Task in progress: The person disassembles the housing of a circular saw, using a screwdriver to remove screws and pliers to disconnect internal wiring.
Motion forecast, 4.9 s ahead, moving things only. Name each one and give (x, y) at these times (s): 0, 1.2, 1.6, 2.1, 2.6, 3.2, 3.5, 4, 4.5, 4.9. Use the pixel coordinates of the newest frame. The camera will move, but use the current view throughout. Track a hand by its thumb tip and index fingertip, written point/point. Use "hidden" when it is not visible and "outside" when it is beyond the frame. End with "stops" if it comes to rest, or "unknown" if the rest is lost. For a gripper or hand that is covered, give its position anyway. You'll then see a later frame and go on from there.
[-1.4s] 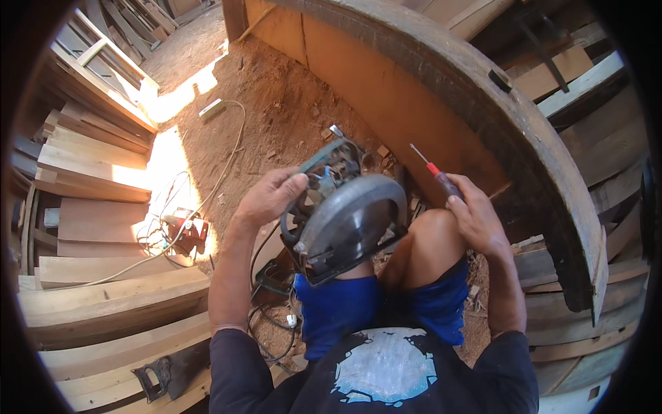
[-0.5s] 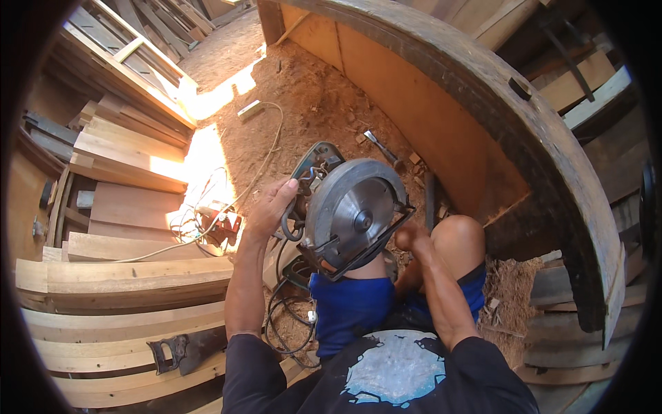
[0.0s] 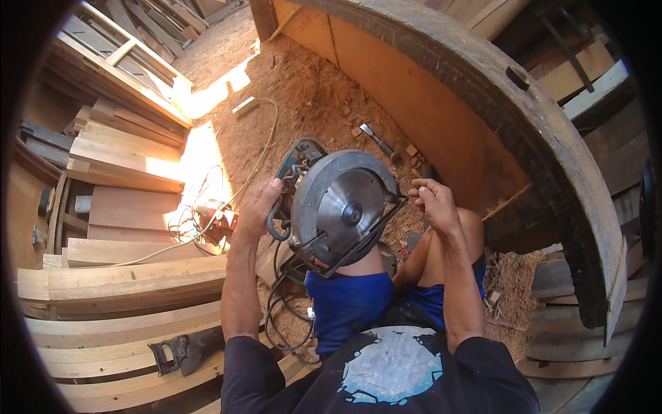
green and grey circular saw: (333, 209) (326, 220) (327, 216) (333, 209) (334, 210) (334, 211) (332, 214) (330, 208) (330, 206) (325, 217)
left hand: (277, 181)/(293, 190) (285, 177)/(303, 182) (288, 180)/(304, 187) (276, 182)/(296, 192) (274, 191)/(288, 203) (275, 192)/(293, 197) (272, 192)/(291, 194) (278, 199)/(294, 192) (285, 207)/(294, 198) (293, 218)/(297, 203)
right hand: (420, 187)/(411, 182) (314, 193)/(307, 175) (323, 187)/(316, 176) (380, 163)/(373, 144) (410, 207)/(406, 203) (400, 209)/(391, 204) (407, 199)/(399, 193) (400, 231)/(391, 241) (399, 254)/(392, 257) (430, 194)/(425, 193)

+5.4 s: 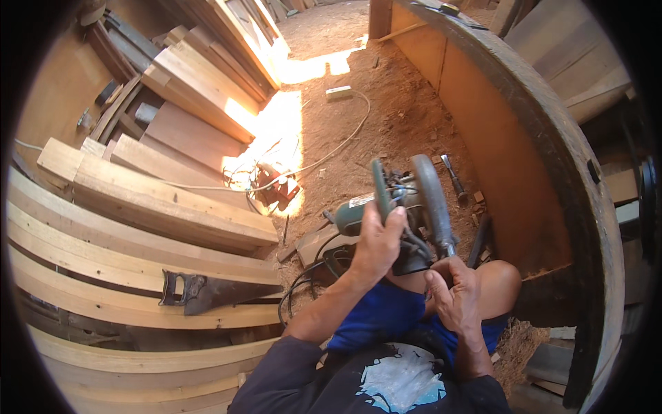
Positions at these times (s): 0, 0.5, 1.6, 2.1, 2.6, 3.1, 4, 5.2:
green and grey circular saw: (409, 210) (429, 213) (416, 223) (390, 228) (417, 226) (414, 222) (423, 220) (380, 209)
left hand: (399, 208)/(397, 206) (448, 227)/(425, 212) (406, 240)/(402, 220) (372, 256)/(360, 230) (419, 255)/(403, 231) (427, 249)/(410, 229) (450, 248)/(424, 230) (334, 210)/(340, 201)
right hand: (428, 272)/(433, 275) (471, 262)/(460, 262) (443, 278)/(431, 280) (420, 268)/(406, 275) (454, 267)/(453, 278) (462, 266)/(463, 275) (486, 258)/(481, 275) (501, 297)/(500, 294)

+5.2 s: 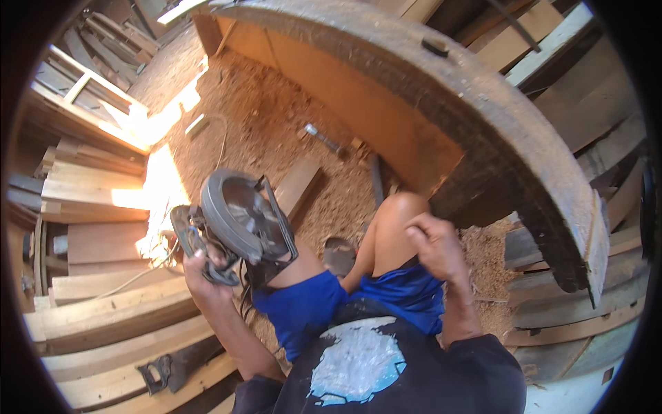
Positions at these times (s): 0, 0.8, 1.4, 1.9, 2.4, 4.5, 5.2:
green and grey circular saw: (236, 226) (214, 237) (287, 233) (308, 227) (305, 252) (312, 227) (316, 245)
left hand: (196, 252)/(201, 240) (174, 257)/(184, 241) (252, 240)/(248, 234) (287, 230)/(287, 221) (275, 257)/(278, 255) outside outside
right hand: (410, 232)/(408, 229) (336, 202)/(345, 206) (323, 208)/(325, 218) (307, 176)/(304, 195) (296, 205)/(311, 219) (289, 196)/(293, 200) (296, 208)/(299, 213)

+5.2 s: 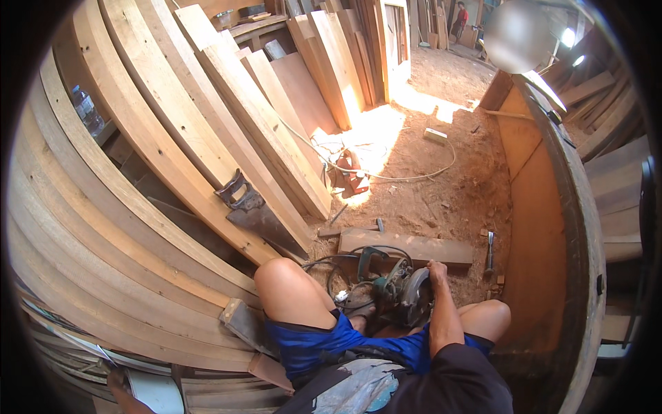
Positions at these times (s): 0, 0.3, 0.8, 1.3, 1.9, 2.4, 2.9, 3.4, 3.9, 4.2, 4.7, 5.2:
green and grey circular saw: (405, 293) (405, 292) (405, 295) (405, 293) (401, 291) (422, 280) (411, 286) (434, 254) (434, 254) (419, 280) (431, 269) (426, 254)
red-handled pliers: hidden hidden hidden hidden (101, 399) (351, 279) (432, 317) (433, 325) (446, 313) (427, 322) (426, 324) (418, 310)
left hand: (125, 365)/(120, 371) (124, 364)/(120, 370) (117, 368)/(113, 374) (106, 368)/(107, 376) unknown
right hand: (430, 261)/(426, 265) (434, 261)/(430, 265) (427, 260)/(423, 264) (429, 256)/(425, 260) (429, 253)/(425, 259) (386, 294)/(377, 270) (429, 316)/(426, 317) (448, 315)/(423, 314) (441, 325)/(441, 313) (421, 347)/(420, 324) (420, 353)/(420, 325) (418, 340)/(416, 330)

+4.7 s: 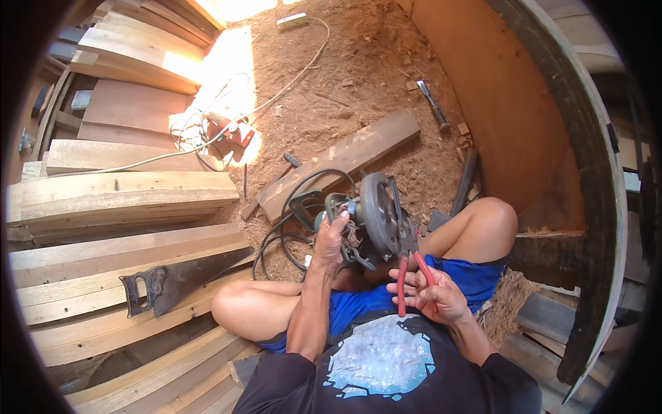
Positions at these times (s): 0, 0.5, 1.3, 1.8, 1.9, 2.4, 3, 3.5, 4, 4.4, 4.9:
green and grey circular saw: (370, 219) (352, 195) (353, 193) (352, 197) (353, 197) (356, 196) (352, 196) (341, 203) (367, 200) (375, 204) (389, 207)
red-handled pliers: (410, 259) (389, 262) (390, 252) (400, 256) (401, 259) (398, 252) (440, 210) hidden hidden hidden hidden
left hand: (346, 210)/(351, 207) (311, 204)/(327, 204) (312, 207)/(332, 201) (315, 210)/(334, 199) (318, 209)/(334, 204) (320, 207)/(338, 195) (321, 202)/(335, 202) (342, 192)/(348, 186) (367, 193)/(371, 184) (368, 192)/(371, 184) (359, 193)/(363, 186)
right hand: (422, 298)/(404, 261) (409, 298)/(400, 288) (405, 287)/(399, 273) (404, 289)/(397, 280) (406, 287)/(396, 276) (412, 278)/(401, 272) (439, 235)/(444, 226) (347, 167)/(349, 134) (390, 150)/(401, 113) (394, 169)/(400, 139) (408, 174)/(417, 146)

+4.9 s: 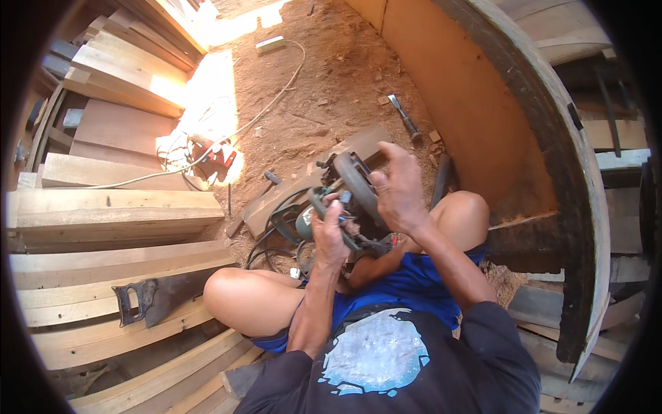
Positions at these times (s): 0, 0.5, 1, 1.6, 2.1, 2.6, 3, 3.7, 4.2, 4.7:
green and grey circular saw: (350, 199) (344, 197) (342, 202) (341, 202) (334, 200) (333, 203) (336, 206) (328, 202) (327, 210) (333, 210)
left hand: (334, 200)/(337, 194) (318, 204)/(321, 196) (322, 207)/(323, 199) (323, 207)/(325, 201) (332, 210)/(331, 202) (337, 210)/(335, 204) (344, 214)/(339, 206) (286, 224)/(298, 211) (290, 231)/(303, 226) (299, 227)/(312, 225)
right hand: (375, 176)/(381, 150) (377, 222)/(376, 237) (377, 226)/(374, 240) (378, 230)/(383, 237) (359, 179)/(371, 150) (352, 180)/(356, 156) (353, 164)/(365, 129) (357, 235)/(349, 248) (349, 238)/(347, 251) (360, 237)/(364, 245)

